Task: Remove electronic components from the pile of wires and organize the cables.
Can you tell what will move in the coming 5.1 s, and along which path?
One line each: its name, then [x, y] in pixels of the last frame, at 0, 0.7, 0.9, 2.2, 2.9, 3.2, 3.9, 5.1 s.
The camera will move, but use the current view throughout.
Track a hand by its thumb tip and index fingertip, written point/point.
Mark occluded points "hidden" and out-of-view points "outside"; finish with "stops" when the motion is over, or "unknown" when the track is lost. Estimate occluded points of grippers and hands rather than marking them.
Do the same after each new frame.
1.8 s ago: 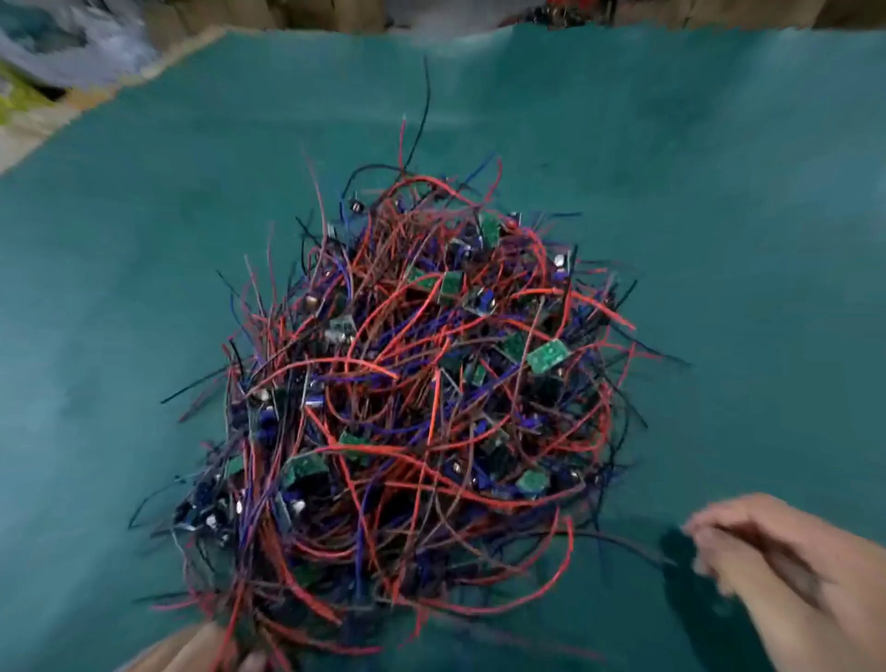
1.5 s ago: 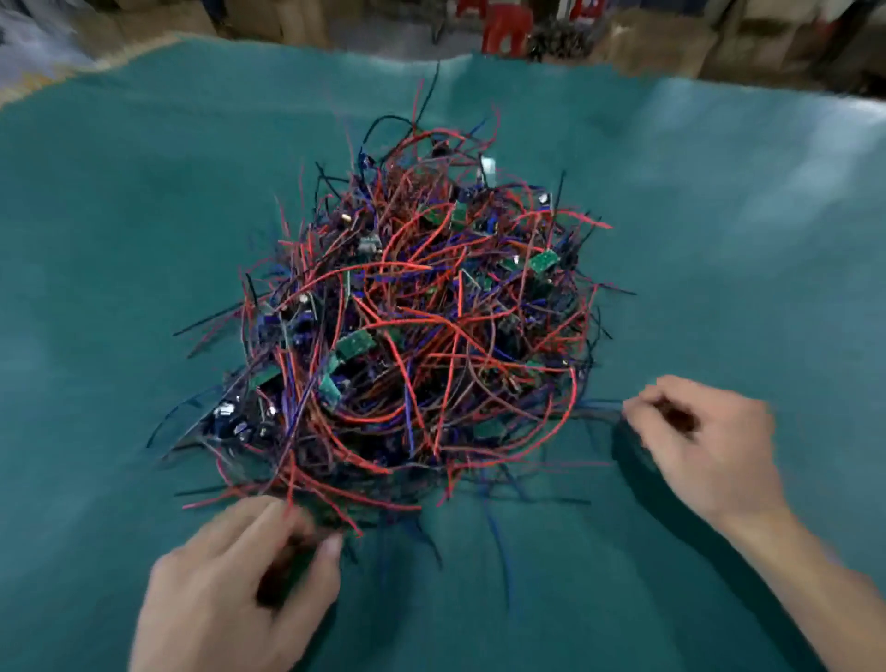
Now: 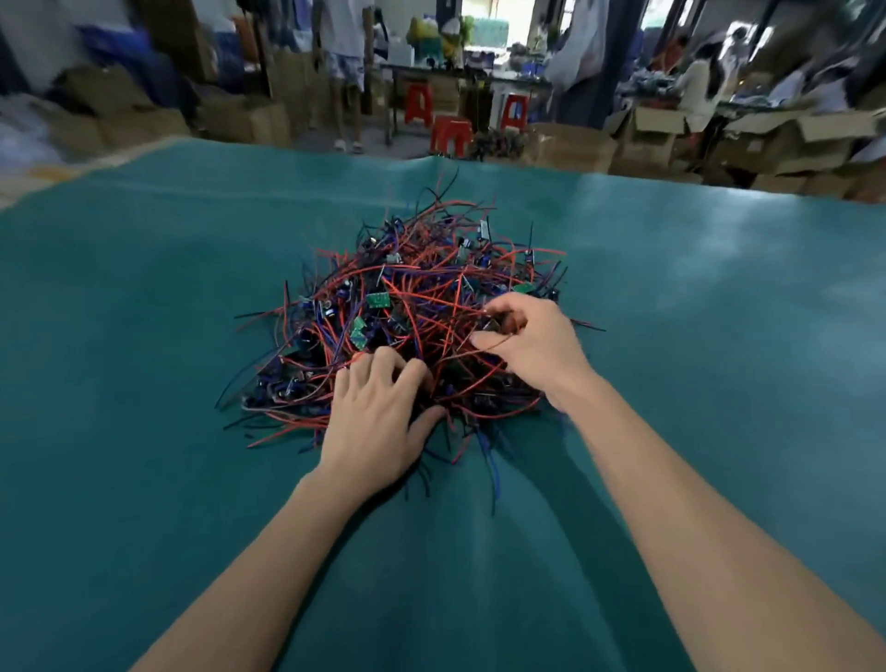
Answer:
small circuit board with red and black wires: [496, 320] [532, 264] [654, 278] [662, 372] [734, 401] stops
small circuit board with red, black and brown wires: hidden hidden hidden [535, 368] [538, 374] [539, 376] [669, 306] [492, 419]
left hand: [442, 407]/[419, 387] [423, 381]/[409, 361] [415, 388]/[414, 368] [474, 436]/[475, 447] [431, 409]/[442, 394] [433, 410]/[445, 401] [429, 409]/[444, 408] [473, 428]/[480, 420]
right hand: [467, 335]/[480, 315] [529, 287]/[530, 266] [662, 297]/[663, 274] [658, 391]/[649, 371] [515, 373]/[533, 371] [536, 369]/[539, 372] [671, 291]/[680, 287] [487, 417]/[505, 409]

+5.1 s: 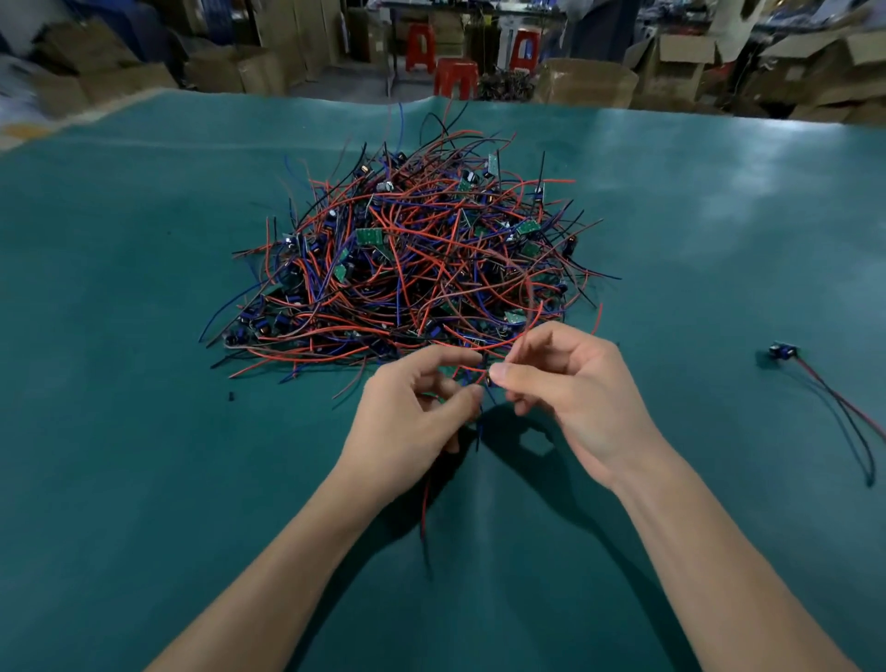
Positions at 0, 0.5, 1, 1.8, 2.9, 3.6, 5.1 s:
small circuit board with red, black and brown wires: [490, 374] [493, 391] [570, 355] [504, 400] [790, 354] [813, 360] [813, 360]
small circuit board with red, blue and brown wires: hidden hidden hidden hidden [560, 351] [599, 323] [498, 384]
left hand: [474, 387]/[482, 378] [480, 392]/[487, 410] [491, 411]/[496, 431] [513, 412]/[517, 434] [488, 394]/[496, 374] [469, 403]/[482, 360] [499, 399]/[492, 399]
right hand: [489, 374]/[509, 365] [488, 382]/[496, 368] [569, 348]/[567, 343] [512, 354]/[516, 355] [773, 360]/[781, 349] [582, 339]/[586, 322] [487, 376]/[491, 381]

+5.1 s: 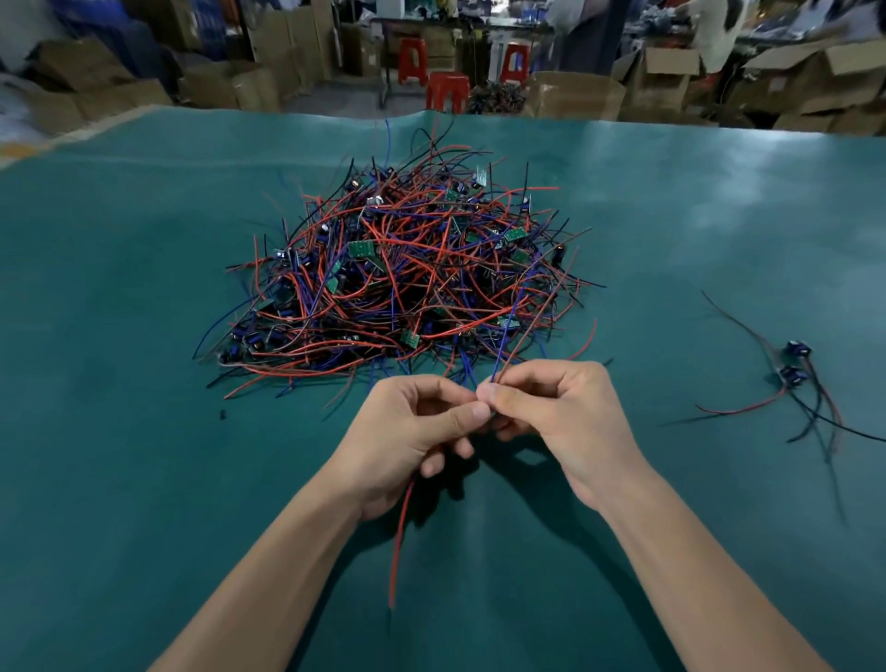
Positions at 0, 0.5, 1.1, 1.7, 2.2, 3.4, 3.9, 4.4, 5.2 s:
small circuit board with red, blue and brown wires: [487, 402] [508, 441] [493, 387] [653, 331] [765, 367] [783, 376] stops
small circuit board with four colored wires: hidden hidden hidden hidden hidden [572, 314] [506, 368] [473, 375] [448, 353]
left hand: [491, 414]/[484, 414] [515, 436]/[506, 442] [477, 399]/[482, 386] [493, 450]/[492, 462] [431, 390]/[443, 381] [436, 390]/[453, 384] [489, 384]/[504, 371] [479, 381]/[481, 364] [435, 353]/[429, 353]
right hand: [479, 390]/[482, 396] [585, 337]/[587, 340] [469, 391]/[479, 372] [650, 317]/[651, 327] [751, 359]/[755, 343] [568, 324]/[561, 306] [506, 378]/[510, 333] [477, 395]/[479, 366] [457, 416]/[458, 365]

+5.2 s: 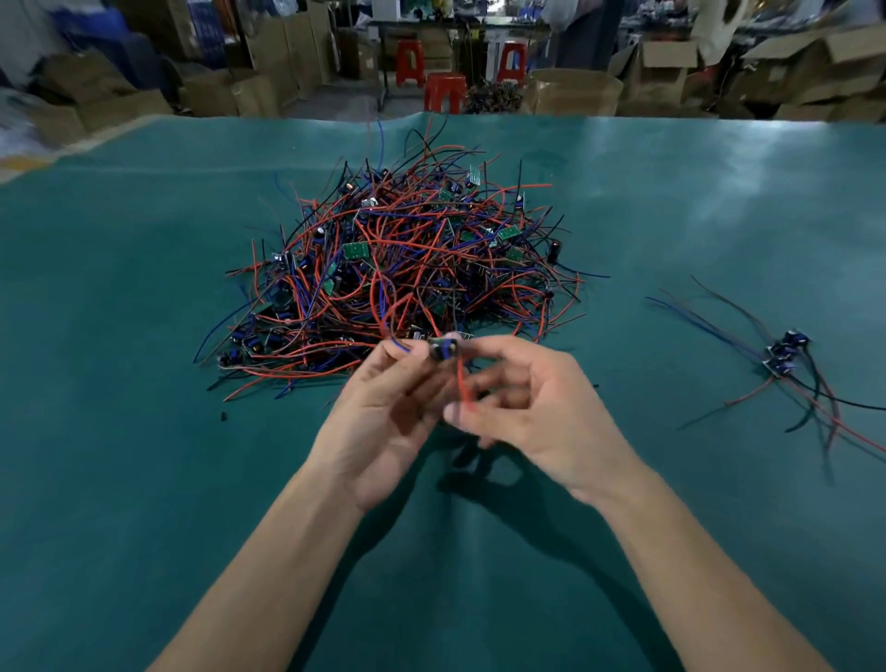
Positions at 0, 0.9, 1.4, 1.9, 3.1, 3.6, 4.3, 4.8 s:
tangled pile of wires and circuit boards: [397, 270] [397, 270] [406, 262] [425, 238] [437, 240] stops
small circuit board with four colored wires: [443, 349] [515, 370] [504, 380] [497, 370] [494, 409] [478, 377] [615, 321] [578, 328]
left hand: [429, 349]/[424, 350] [463, 365]/[493, 381] [456, 389]/[412, 308] [473, 326]/[449, 274] [500, 409]/[501, 443] [480, 398]/[499, 396] [498, 430]/[499, 446] [420, 372]/[430, 373]
right hand: [453, 411]/[454, 362] [532, 365]/[523, 358] [519, 373]/[512, 370] [517, 361]/[506, 358] [562, 334]/[571, 335] [513, 335]/[511, 352] [593, 315]/[606, 329] [573, 352]/[556, 306]

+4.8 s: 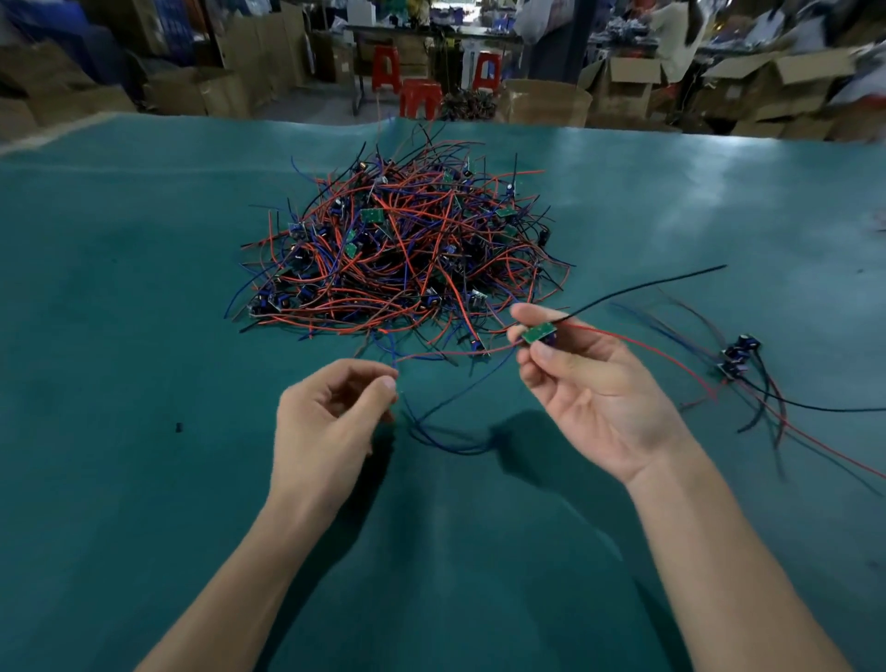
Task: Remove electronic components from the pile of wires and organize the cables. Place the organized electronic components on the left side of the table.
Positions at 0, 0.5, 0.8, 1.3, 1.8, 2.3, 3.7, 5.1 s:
small circuit board with four colored wires: [539, 334] [470, 358] [461, 370] [140, 353] [97, 442] stops
small circuit board with four colored wires: [476, 346] [476, 346] [476, 346] [476, 346] [476, 346] [509, 324] [425, 381] [476, 375]
left hand: [384, 379]/[394, 380] [443, 394]/[438, 366] [436, 398]/[439, 403] unknown
right hand: [534, 357]/[517, 313] [458, 356]/[459, 360] [470, 336]/[464, 381] [158, 340]/[164, 367] [297, 309]/[303, 322] [505, 331]/[507, 314] [445, 390]/[443, 382] [443, 394]/[456, 382]

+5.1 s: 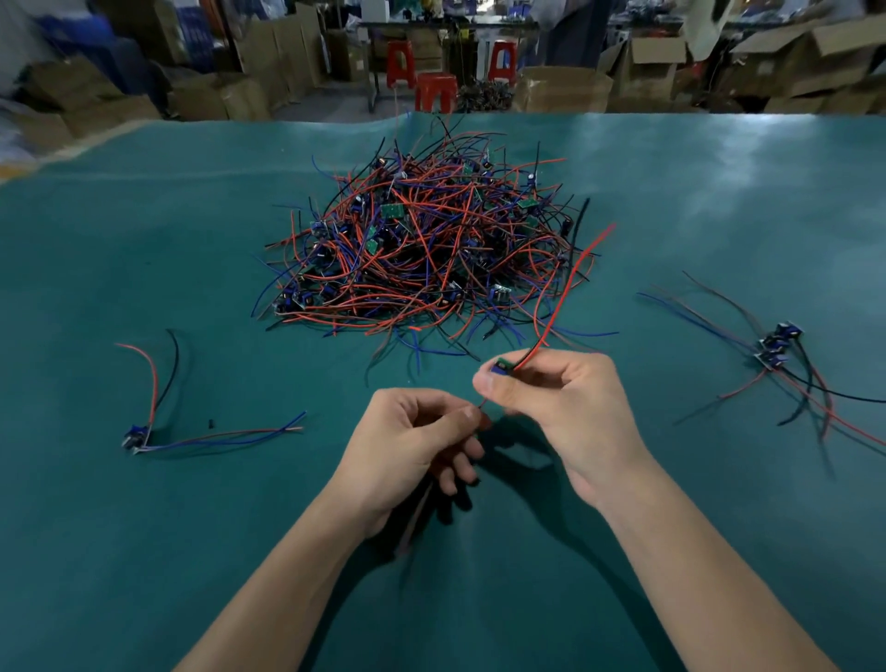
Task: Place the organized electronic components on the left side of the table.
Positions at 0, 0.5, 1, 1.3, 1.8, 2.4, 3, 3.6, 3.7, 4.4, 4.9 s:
small circuit board with four colored wires: [501, 367] [722, 304] [775, 342] stops
small circuit board with black, blue and brown wires: [501, 292] [501, 292] [501, 292] [494, 291] [559, 300] [473, 390] [469, 385] [471, 396] [463, 381] [505, 373] [574, 340]
left hand: [475, 413]/[482, 433] [483, 428]/[489, 445] [436, 404]/[450, 402] [427, 403]/[437, 386] [438, 387]/[447, 374] [478, 415]/[482, 405] [471, 405]/[474, 402] [476, 402]/[469, 424] [461, 395]/[467, 399] [476, 425]/[482, 435] [487, 451]/[490, 456]
right hand: [468, 387]/[481, 375] [706, 297]/[690, 305] [543, 293]/[531, 290] [491, 297]/[499, 288] [564, 300]/[552, 287] [481, 377]/[475, 368] [479, 361]/[479, 366] [568, 322]/[559, 338] [555, 312]/[530, 342] [499, 366]/[500, 370] [576, 325]/[582, 331]

